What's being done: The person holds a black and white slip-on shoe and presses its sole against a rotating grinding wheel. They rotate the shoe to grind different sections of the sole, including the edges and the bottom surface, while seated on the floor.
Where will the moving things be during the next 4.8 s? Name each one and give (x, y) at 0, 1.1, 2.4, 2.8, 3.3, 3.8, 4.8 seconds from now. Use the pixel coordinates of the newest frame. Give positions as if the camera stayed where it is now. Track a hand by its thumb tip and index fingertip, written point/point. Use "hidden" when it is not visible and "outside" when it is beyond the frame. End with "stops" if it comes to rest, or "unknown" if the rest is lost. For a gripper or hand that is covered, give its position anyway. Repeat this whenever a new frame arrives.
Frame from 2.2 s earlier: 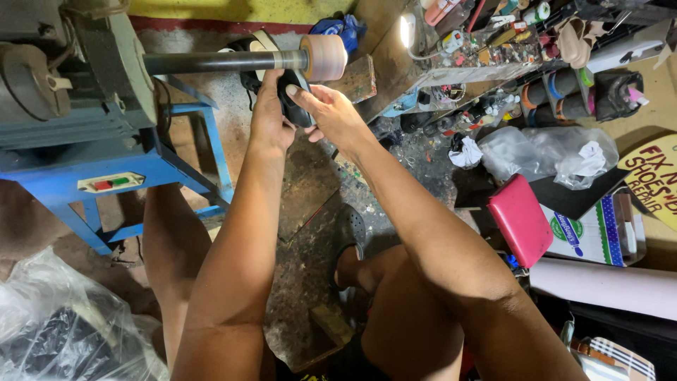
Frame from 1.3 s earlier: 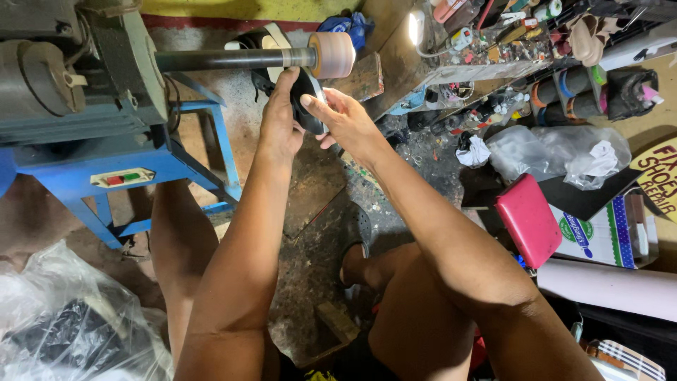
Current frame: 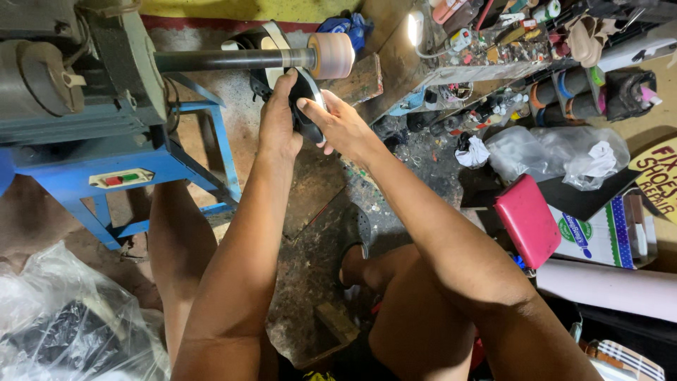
black and white shoe: (294, 87) (298, 89) (298, 89) (303, 93) (303, 99) (306, 114) (300, 113)
left hand: (287, 71)/(300, 75) (292, 79)/(307, 83) (288, 72)/(303, 79) (296, 80)/(311, 84) (300, 88)/(315, 92) (312, 118)/(319, 113) (301, 114)/(315, 111)
right hand: (301, 102)/(305, 112) (307, 107)/(309, 113) (304, 101)/(308, 110) (310, 111)/(311, 113) (314, 121)/(315, 110) (332, 110)/(322, 130) (321, 133)/(309, 120)

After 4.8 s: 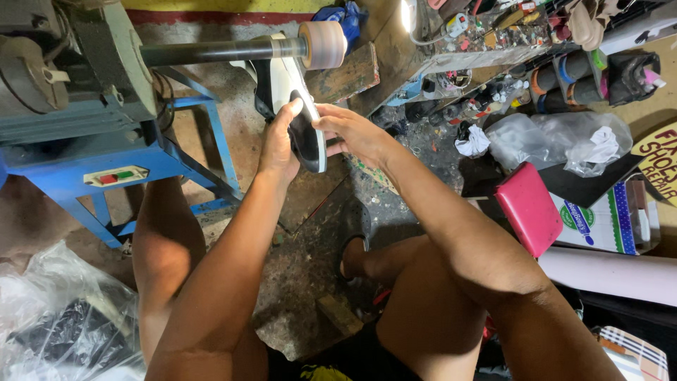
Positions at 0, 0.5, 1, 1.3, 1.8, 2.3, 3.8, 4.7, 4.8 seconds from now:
black and white shoe: (293, 104) (287, 84) (288, 73) (285, 73) (285, 73) (287, 75) (292, 85) stops
left hand: (294, 104)/(309, 101) (280, 63)/(297, 67) (277, 38)/(292, 44) (269, 33)/(289, 40) (269, 37)/(287, 44) (273, 43)/(291, 50) (285, 68)/(301, 72) (282, 66)/(289, 64) (280, 61)/(287, 60)
right hand: (315, 123)/(303, 111) (300, 106)/(293, 101) (290, 90)/(290, 85) (288, 84)/(288, 85) (289, 85)/(290, 88) (293, 92)/(292, 90) (302, 111)/(306, 89) (301, 92)/(295, 92) (302, 89)/(297, 92)

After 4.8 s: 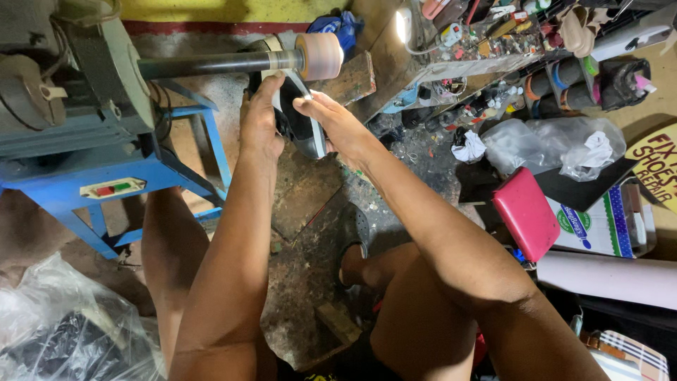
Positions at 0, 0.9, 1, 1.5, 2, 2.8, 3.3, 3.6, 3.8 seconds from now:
black and white shoe: (290, 99) (294, 103) (295, 105) (293, 102) (297, 107) (306, 126) (296, 121) (289, 106) (286, 96)
left hand: (277, 73)/(284, 72) (285, 77)/(285, 74) (284, 80)/(279, 73) (280, 77)/(284, 71) (284, 84)/(288, 79) (303, 116)/(280, 94) (289, 105)/(281, 89) (278, 83)/(278, 75) (273, 74)/(278, 73)
right hand: (299, 101)/(294, 103) (306, 110)/(299, 96) (306, 112)/(300, 97) (304, 103)/(296, 91) (308, 115)/(308, 96) (320, 110)/(316, 125) (316, 120)/(303, 108) (297, 125)/(288, 102) (295, 111)/(288, 100)

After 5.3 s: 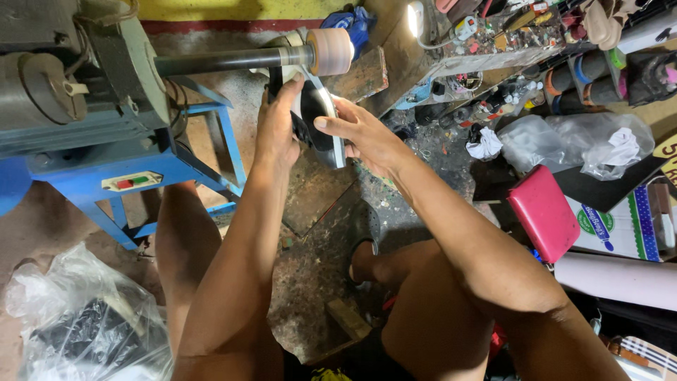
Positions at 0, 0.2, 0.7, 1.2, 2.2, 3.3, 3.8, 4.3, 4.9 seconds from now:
black and white shoe: (307, 103) (309, 110) (306, 122) (306, 109) (313, 123) (307, 105) (309, 110) (311, 122) (312, 135)
left hand: (296, 77)/(300, 70) (300, 89)/(298, 82) (290, 81)/(288, 71) (285, 61)/(295, 58) (296, 79)/(287, 72) (277, 55)/(295, 52) (285, 62)/(297, 59) (293, 77)/(290, 69) (301, 98)/(292, 84)
right hand: (316, 123)/(307, 103) (323, 123)/(313, 108) (309, 110)/(300, 104) (307, 91)/(301, 93) (315, 112)/(311, 96) (303, 88)/(311, 82) (310, 95)/(322, 82) (314, 111)/(309, 93) (324, 131)/(324, 108)

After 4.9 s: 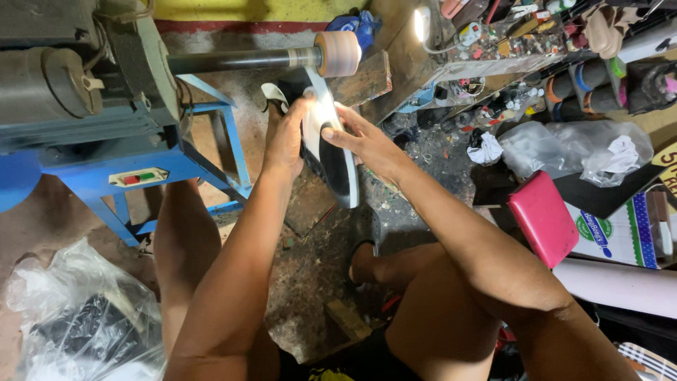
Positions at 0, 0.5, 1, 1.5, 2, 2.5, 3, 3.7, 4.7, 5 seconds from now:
left hand: (308, 98)/(298, 84) (313, 102)/(309, 95) (299, 76)/(310, 76) (306, 89)/(304, 79) (313, 107)/(305, 93) (315, 113)/(306, 97) (299, 84)/(311, 83) (308, 95)/(303, 83) (304, 93)/(304, 83) (307, 100)/(301, 82)
right hand: (330, 130)/(330, 108) (328, 116)/(321, 104) (319, 92)/(310, 86) (322, 103)/(315, 85) (328, 122)/(325, 91) (339, 104)/(323, 101) (319, 95)/(310, 91) (324, 105)/(316, 87) (315, 90)/(308, 93) (319, 93)/(310, 91)

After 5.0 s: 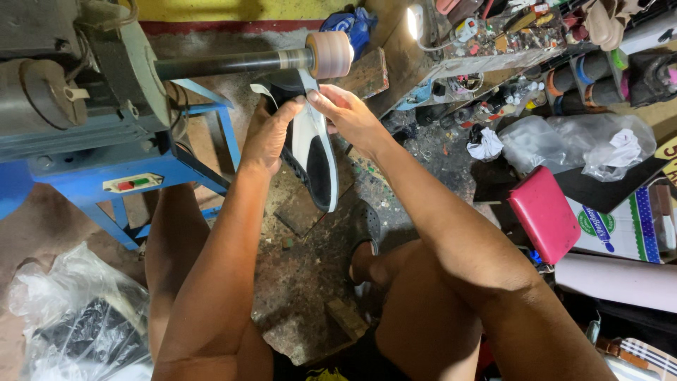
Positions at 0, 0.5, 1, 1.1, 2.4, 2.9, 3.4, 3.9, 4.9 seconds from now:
left hand: (299, 102)/(294, 84) (301, 107)/(300, 91) (292, 81)/(302, 83) (293, 83)/(301, 82) (305, 120)/(297, 93) (292, 87)/(303, 88) (293, 82)/(302, 81) (303, 110)/(300, 90) (297, 95)/(297, 81)
right hand: (312, 95)/(304, 92) (312, 108)/(303, 93) (305, 91)/(299, 91) (307, 93)/(300, 94) (314, 125)/(309, 90) (307, 99)/(302, 95) (310, 96)/(304, 92) (313, 116)/(308, 91) (307, 86)/(304, 87)

